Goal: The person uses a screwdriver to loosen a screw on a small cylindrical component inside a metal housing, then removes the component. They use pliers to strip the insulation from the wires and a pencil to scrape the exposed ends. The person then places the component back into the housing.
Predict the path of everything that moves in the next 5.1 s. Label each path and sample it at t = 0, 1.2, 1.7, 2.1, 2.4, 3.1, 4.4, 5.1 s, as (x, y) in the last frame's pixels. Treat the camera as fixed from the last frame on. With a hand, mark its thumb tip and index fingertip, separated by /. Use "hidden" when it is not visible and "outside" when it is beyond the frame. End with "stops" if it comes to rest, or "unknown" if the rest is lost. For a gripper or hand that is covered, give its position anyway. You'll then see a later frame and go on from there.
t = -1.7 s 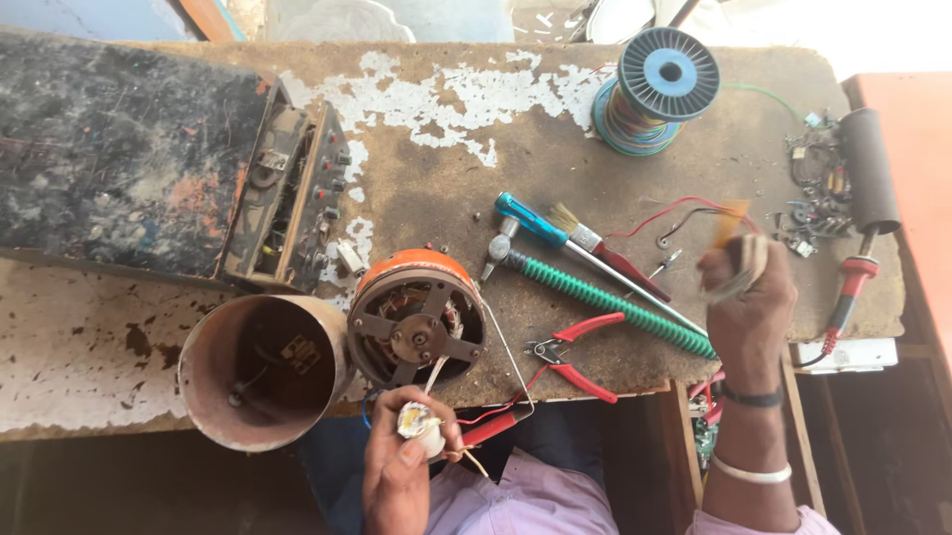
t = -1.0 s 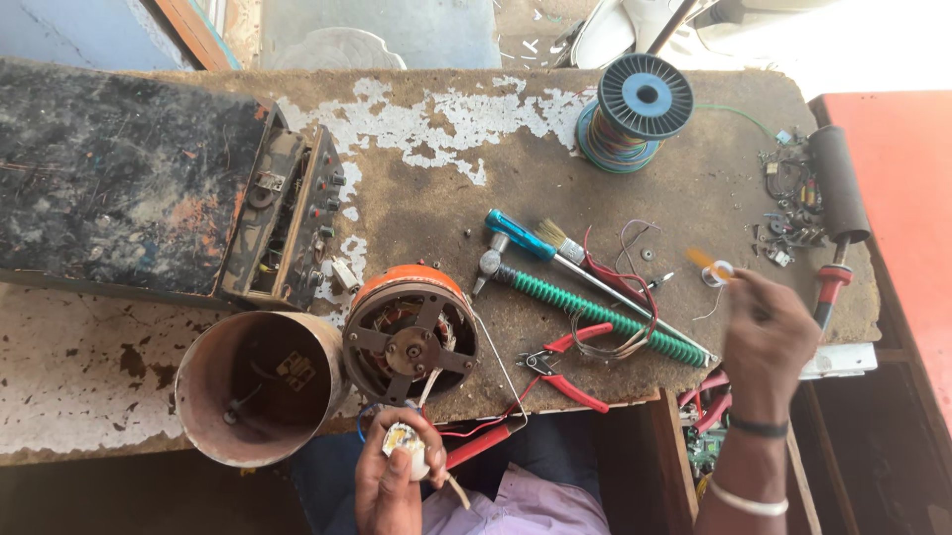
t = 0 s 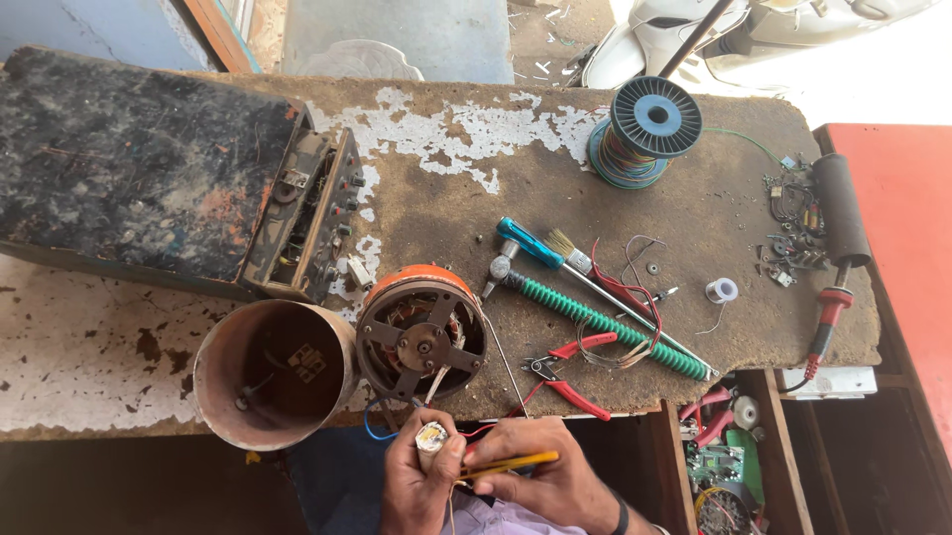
white cylindrical capacitor: (431, 441) (455, 511) (451, 512) outside (461, 522) (447, 511) (455, 504) (443, 521)
yellow tweezers: (510, 465) outside outside outside outside outside outside outside
left hand: (457, 440)/(453, 436) outside/(471, 481) outside/(463, 480) outside/(473, 499) outside/(481, 497) outside/(468, 467) (440, 530)/(471, 458) outside/(457, 487)
right hand: (479, 490)/(477, 462) outside/(505, 518) outside/(494, 519) outside outside (505, 528)/(492, 518) outside/(536, 517) outside/(507, 520)

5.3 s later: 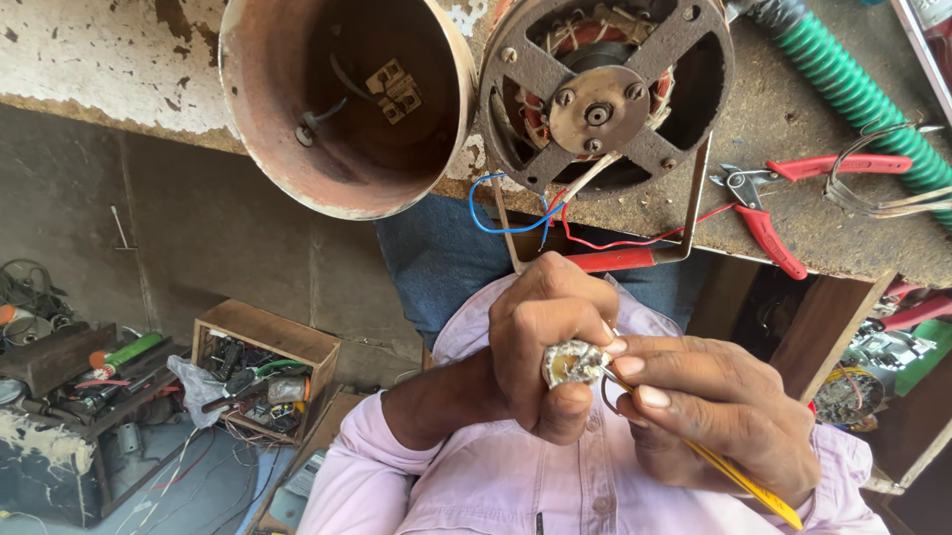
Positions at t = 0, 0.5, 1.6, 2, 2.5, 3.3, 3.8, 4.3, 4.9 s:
white cylindrical capacitor: (573, 366) (570, 384) (568, 335) (574, 328) (570, 300) (568, 286) (568, 295) (563, 309) (551, 331)
yellow tweezers: (702, 449) (731, 446) (675, 402) (688, 367) (684, 318) (685, 361) (680, 339) (674, 389) (680, 398)
left hand: (583, 390)/(593, 322) (566, 408)/(599, 346) (546, 330)/(607, 281) (550, 303)/(621, 297) (547, 243)/(618, 279) (526, 235)/(636, 261) (532, 248)/(644, 259) (516, 297)/(615, 215) (506, 372)/(611, 232)
right hand: (617, 401)/(650, 391) (629, 412)/(646, 399) (615, 389)/(618, 363) (634, 376)/(625, 354) (644, 334)/(626, 312) (621, 343)/(626, 319) (623, 345)/(621, 320) (604, 360)/(606, 334) (623, 390)/(626, 353)

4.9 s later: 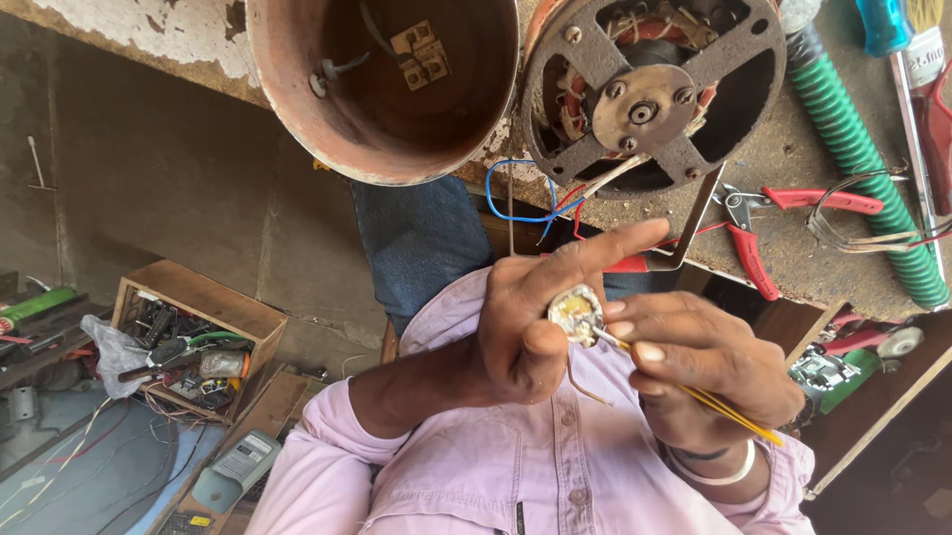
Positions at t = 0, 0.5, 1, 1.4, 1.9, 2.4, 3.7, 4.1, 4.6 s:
white cylindrical capacitor: (576, 314) (582, 331) (584, 337) (594, 360) (567, 334) (555, 337) (571, 334) (571, 326) (567, 326)
yellow tweezers: (690, 389) (697, 401) (699, 451) (669, 472) (686, 437) (696, 398) (663, 433) (665, 420) (672, 405)
left hand: (540, 349)/(633, 224) (537, 368)/(635, 254) (550, 412)/(634, 263) (564, 390)/(630, 262) (533, 344)/(618, 249) (529, 344)/(604, 282) (542, 370)/(604, 302) (549, 340)/(598, 302) (559, 331)/(582, 293)
right hand: (635, 379)/(637, 344) (632, 384)/(636, 355) (605, 383)/(623, 370) (589, 401)/(615, 400) (602, 390)/(612, 366) (648, 387)/(651, 370) (595, 380)/(617, 376) (609, 371)/(627, 363) (626, 373)/(626, 358)

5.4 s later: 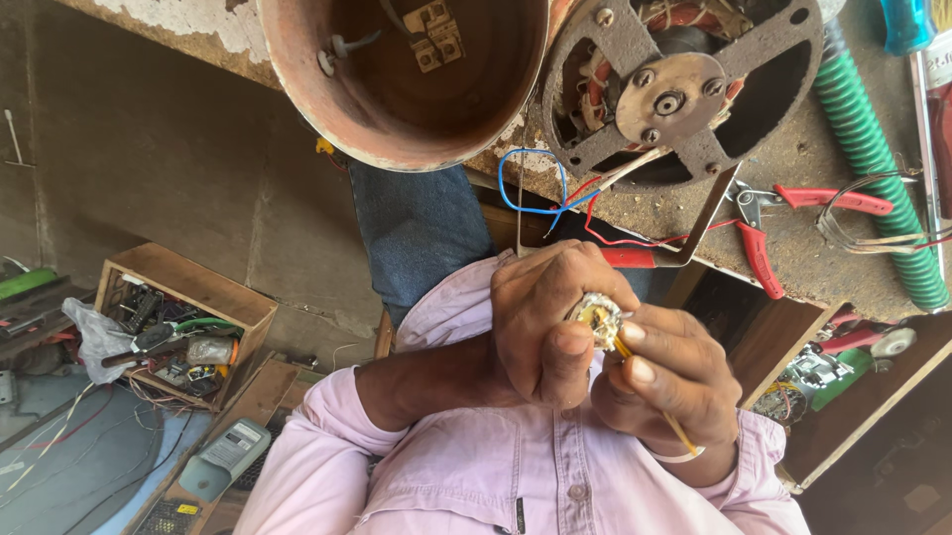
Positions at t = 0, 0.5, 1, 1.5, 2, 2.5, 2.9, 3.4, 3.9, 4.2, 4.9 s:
white cylindrical capacitor: (597, 320) (605, 318) (587, 306) (614, 324) (616, 318) (612, 314) (614, 319) (613, 321) (613, 304) (611, 298) (605, 305)
yellow tweezers: (659, 404) (655, 334) (771, 345) (739, 371) (730, 399) (714, 322) (680, 300) (664, 301) (654, 303) (647, 304) (646, 308)
left hand: (584, 327)/(614, 291) (590, 317)/(627, 291) (627, 341)/(606, 282) (646, 344)/(623, 284) (643, 318)/(617, 269) (644, 322)/(611, 269) (649, 332)/(621, 274) (644, 341)/(623, 281) (626, 329)/(627, 280) (614, 325)/(628, 289) (612, 333)/(622, 287)
right hand: (606, 365)/(639, 361) (610, 362)/(651, 354) (754, 359)/(773, 317) (700, 376)/(694, 343) (666, 365)/(687, 344) (696, 337)/(691, 321) (687, 319)/(674, 307) (681, 318)/(663, 299) (670, 315)/(657, 294) (667, 312)/(656, 296) (671, 317)/(654, 307)

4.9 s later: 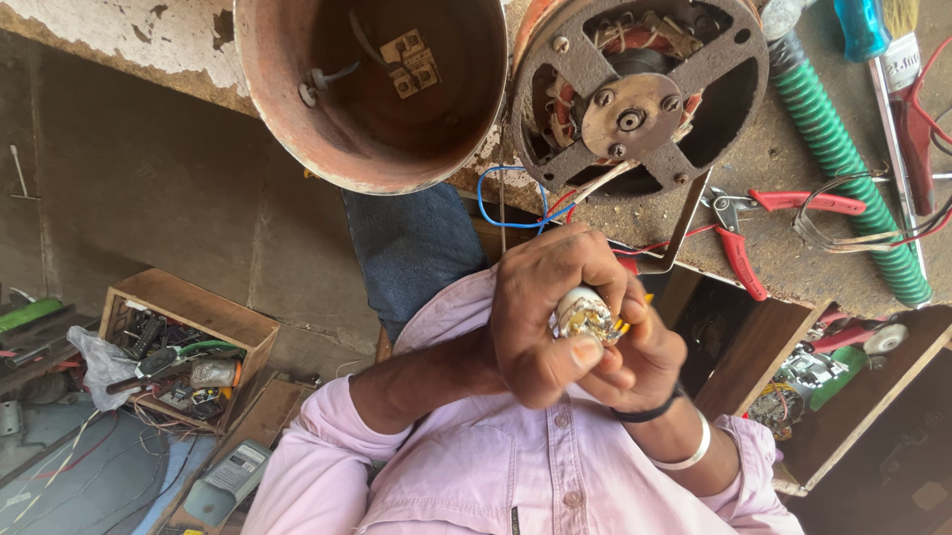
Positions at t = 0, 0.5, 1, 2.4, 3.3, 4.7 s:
white cylindrical capacitor: (583, 317) (602, 291) (609, 297) (573, 288) (600, 296) (562, 321)
yellow tweezers: (631, 317) (757, 368) (702, 354) (714, 300) (683, 338) (780, 306)
left hand: (590, 343)/(599, 298) (598, 315)/(603, 247) (613, 315)/(612, 251) (561, 259)/(611, 274) (605, 299)/(604, 262) (590, 346)/(576, 276)
right hand: (655, 325)/(638, 315) (660, 326)/(685, 285) (633, 298)/(658, 293) (639, 296)/(646, 266) (635, 308)/(644, 294) (759, 321)/(718, 275)

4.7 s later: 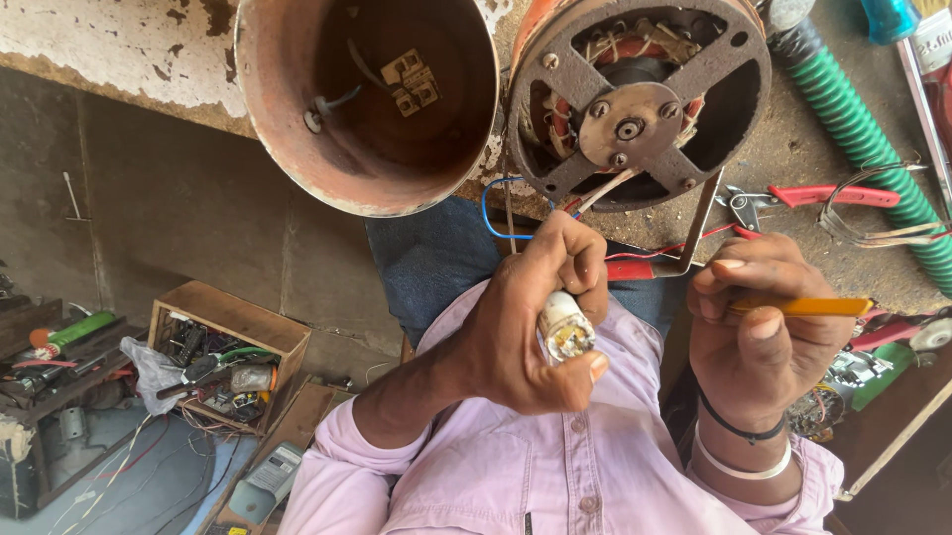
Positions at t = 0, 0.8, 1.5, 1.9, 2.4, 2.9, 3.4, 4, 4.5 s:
white cylindrical capacitor: (564, 328) (587, 365) (577, 360) (575, 345) (570, 342) (571, 333) (592, 298) (591, 295) (585, 315)
yellow tweezers: (796, 308) (761, 406) (720, 425) (710, 407) (710, 378) (726, 378) (705, 379) (690, 402) (703, 400)
left hand: (593, 354)/(577, 283) (635, 368)/(615, 341) (634, 354)/(601, 325) (571, 376)/(609, 326) (554, 349)/(591, 335) (557, 336)/(590, 331) (584, 300)/(602, 290) (580, 344)/(602, 265) (573, 340)/(603, 284)
right hand: (772, 324)/(730, 275) (758, 423)/(740, 371) (664, 409)/(661, 380) (664, 392)/(658, 370) (673, 362)/(644, 341) (688, 368)/(668, 343) (657, 351)/(658, 330) (632, 337)/(633, 324) (652, 359)/(651, 337)

